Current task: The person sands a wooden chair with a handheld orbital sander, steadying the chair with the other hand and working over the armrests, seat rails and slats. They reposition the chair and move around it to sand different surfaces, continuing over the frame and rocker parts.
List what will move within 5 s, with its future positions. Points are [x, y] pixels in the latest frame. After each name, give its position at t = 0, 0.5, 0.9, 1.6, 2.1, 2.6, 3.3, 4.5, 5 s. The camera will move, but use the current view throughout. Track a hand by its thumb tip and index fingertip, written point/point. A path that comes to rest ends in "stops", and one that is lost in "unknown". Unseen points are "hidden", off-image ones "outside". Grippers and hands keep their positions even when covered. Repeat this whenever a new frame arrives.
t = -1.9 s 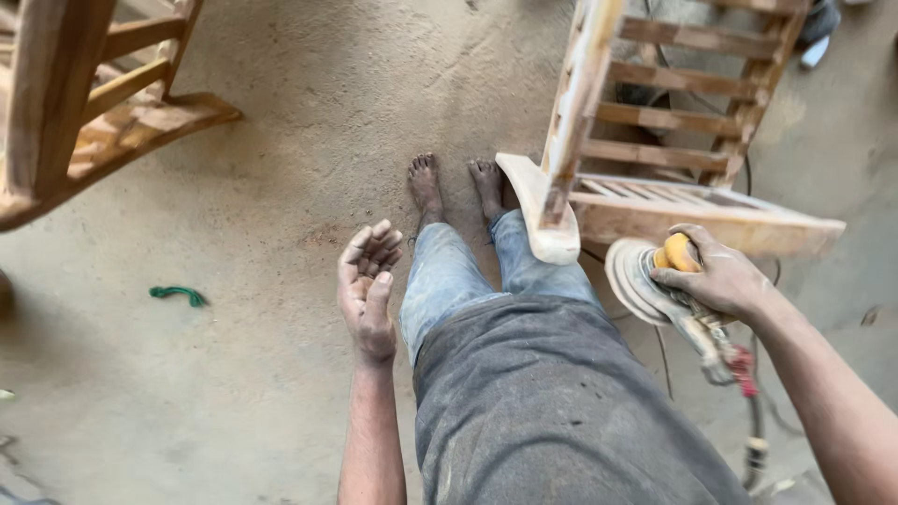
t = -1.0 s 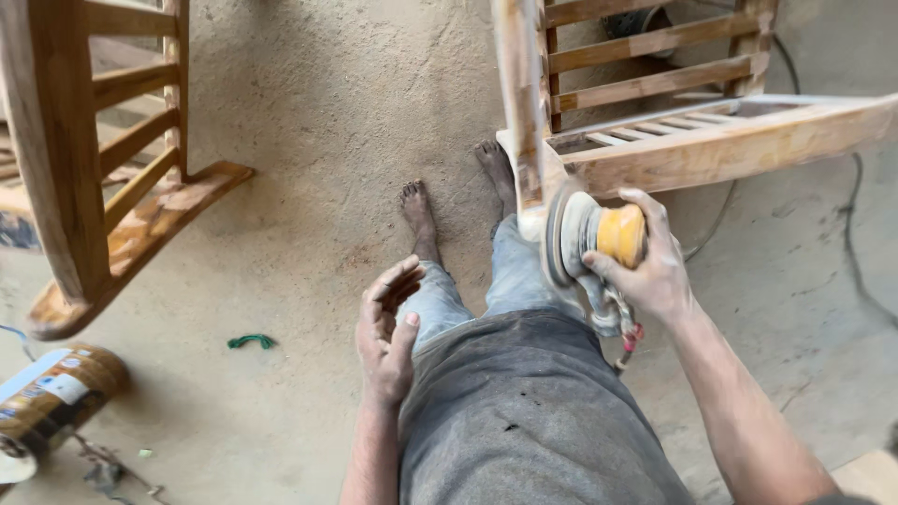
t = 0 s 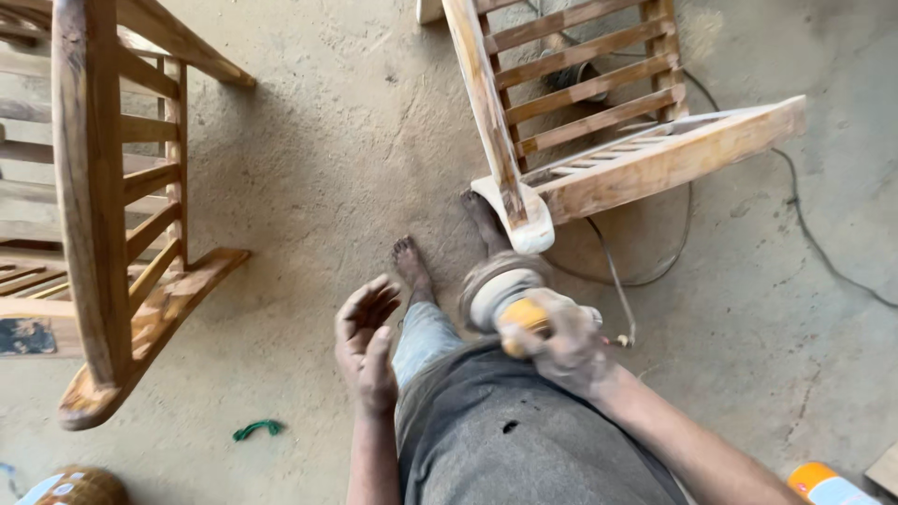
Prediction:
yellow and grey orbital sander with air hose: [514, 304] [598, 221] [548, 245] [474, 303] [488, 329] [489, 277] [477, 283] [536, 255] [443, 295]
left hand: [382, 325]/[367, 287] [426, 298]/[412, 258] [359, 274]/[352, 234] [132, 180]/[151, 135] [428, 124]/[455, 108] [462, 66]/[476, 60] [465, 81]/[484, 64] [454, 93]/[476, 74] [462, 84]/[486, 65]
right hand: [519, 329]/[506, 321] [591, 205]/[591, 179] [539, 259]/[580, 205] [459, 290]/[510, 313] [456, 327]/[507, 349] [452, 284]/[509, 283] [436, 301]/[465, 254] [531, 261]/[559, 232] [412, 322]/[429, 264]

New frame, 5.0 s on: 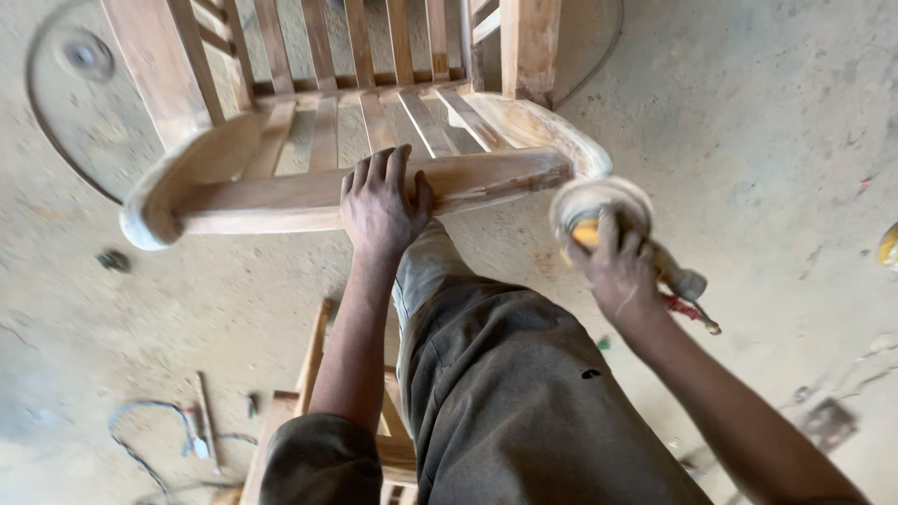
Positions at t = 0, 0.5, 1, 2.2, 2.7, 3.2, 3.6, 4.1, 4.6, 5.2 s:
yellow and grey orbital sander with air hose: [600, 229] [585, 353] [598, 259] [620, 217] [620, 327] [851, 115] [775, 131] [741, 96] [709, 115] [693, 41]
left hand: [421, 172]/[405, 141] [438, 178]/[432, 151] [491, 220]/[507, 162] [483, 221]/[504, 177] [571, 228]/[616, 198] [620, 189]/[589, 124] [483, 177]/[448, 151] [592, 219]/[568, 173] [610, 184]/[577, 154] [631, 160]/[598, 152]
right hand: [618, 268]/[563, 231] [566, 357]/[615, 342] [613, 259]/[611, 228] [603, 235]/[650, 209] [621, 324]/[664, 328] [839, 148]/outside [780, 147]/[829, 116] [740, 121]/[779, 59] [719, 135]/[730, 70] [710, 42]/[655, 6]

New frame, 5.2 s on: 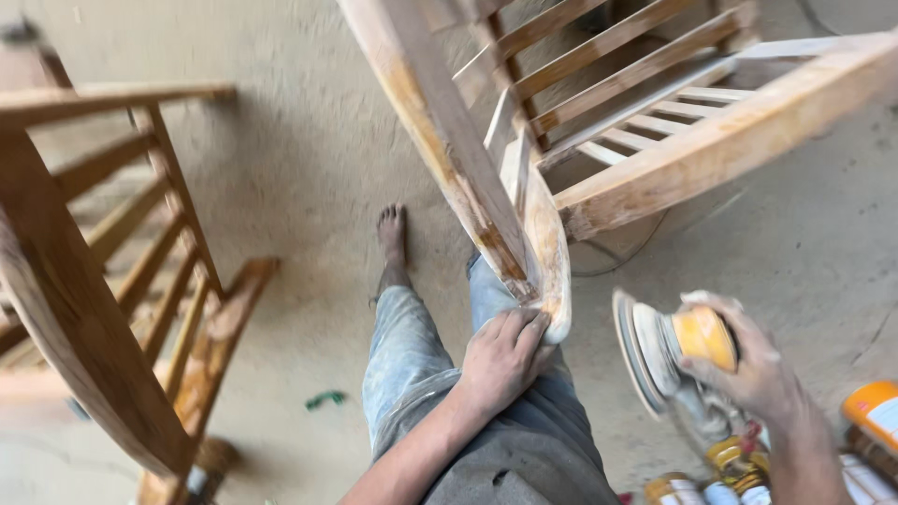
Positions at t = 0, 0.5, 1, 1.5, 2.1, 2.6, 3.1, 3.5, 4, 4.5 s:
yellow and grey orbital sander with air hose: [673, 348] [594, 256] [578, 226] [592, 253] [598, 243] [603, 311] [585, 290] [549, 237] [582, 268] [534, 232]
left hand: [551, 351]/[546, 318] [559, 364]/[534, 343] [511, 261]/[429, 237] [489, 172]/[426, 162] [491, 171]/[428, 157] [484, 177]/[424, 165] [468, 190]/[404, 178] [463, 185]/[397, 176] [443, 187]/[371, 179] [430, 184]/[349, 174]
right hand: [679, 363]/[689, 300] [579, 263]/[558, 217] [561, 234]/[559, 206] [570, 255]/[549, 214] [572, 247]/[565, 204] [607, 329]/[593, 268] [596, 302]/[580, 256] [531, 240]/[522, 200] [579, 271]/[587, 236] [518, 234]/[517, 206]

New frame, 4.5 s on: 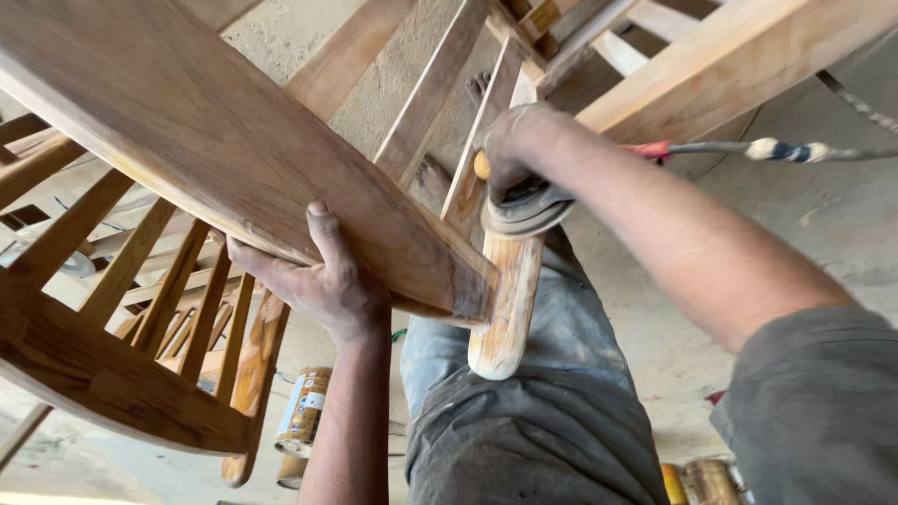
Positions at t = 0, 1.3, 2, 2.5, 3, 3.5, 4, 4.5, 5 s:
yellow and grey orbital sander with air hose: [519, 194] [569, 324] [616, 289] [565, 223] [559, 311] [486, 234] [523, 227] [532, 246] [625, 245]
left hand: [318, 212]/[231, 218] [356, 182]/[267, 184] [382, 183]/[314, 176] [340, 193]/[248, 195] [303, 180]/[200, 166] [201, 188]/[93, 192] [182, 215]/[154, 190] [221, 232]/[114, 216] [292, 200]/[175, 202]
right hand: [494, 205]/[498, 160] [558, 343]/[571, 253] [623, 312]/[638, 248] [552, 229]/[568, 162] [546, 325]/[590, 276] [478, 240]/[493, 175] [503, 246]/[533, 205] [518, 260]/[549, 219] [608, 274]/[649, 234]

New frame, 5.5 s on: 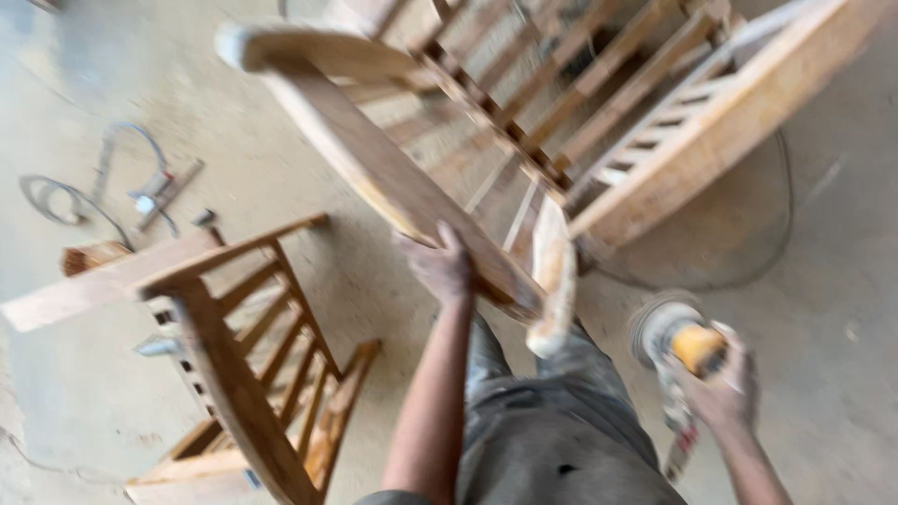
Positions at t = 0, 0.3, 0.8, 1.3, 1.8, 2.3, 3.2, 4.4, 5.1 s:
yellow and grey orbital sander with air hose: [679, 342] [706, 395] [587, 365] [412, 130] [341, 103] [304, 133] [311, 124] [257, 159] [294, 109]
left hand: [441, 215]/[387, 218] [470, 245]/[424, 223] [333, 300]/[327, 279] [221, 155]/[240, 143] [242, 33]/[295, 63] [243, 20]/[297, 64] [242, 33]/[304, 91] outside outside
right hand: [661, 354]/[719, 314] [688, 409]/[772, 404] [604, 429]/[668, 379] [424, 158]/[456, 127] [349, 103]/[390, 84] [320, 116]/[358, 117] [329, 89]/[344, 111] [269, 155]/[309, 159] [310, 64]/[325, 102]

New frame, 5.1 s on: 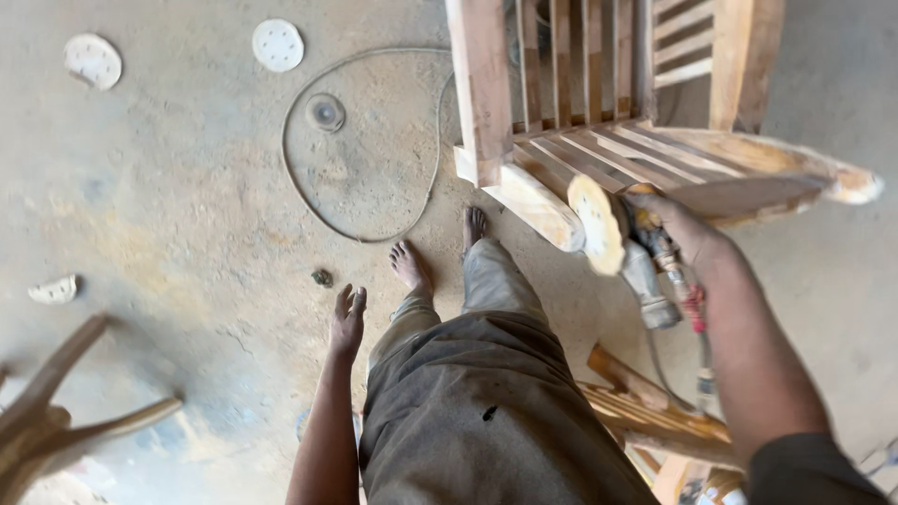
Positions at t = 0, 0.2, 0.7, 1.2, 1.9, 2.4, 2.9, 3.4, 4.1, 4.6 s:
yellow and grey orbital sander with air hose: [617, 227] [603, 191] [538, 191] [540, 178] [547, 176] [542, 161] [505, 184] [538, 150] [531, 169] [530, 203]
left hand: [368, 266]/[350, 262] [347, 304]/[337, 304] [403, 335]/[393, 340] [423, 316]/[397, 321] [440, 306]/[412, 311] [449, 315]/[424, 323] [457, 325]/[433, 333] [487, 344]/[473, 352] [482, 342]/[469, 350] [448, 350]/[433, 355]
right hand: [621, 190]/[612, 207] [588, 149]/[576, 178] [524, 193]/[519, 164] [524, 173]/[522, 151] [529, 169]/[535, 160] [524, 146]/[525, 154] [497, 205]/[479, 178] [526, 161]/[517, 136] [530, 189]/[514, 166] [527, 223]/[481, 193]

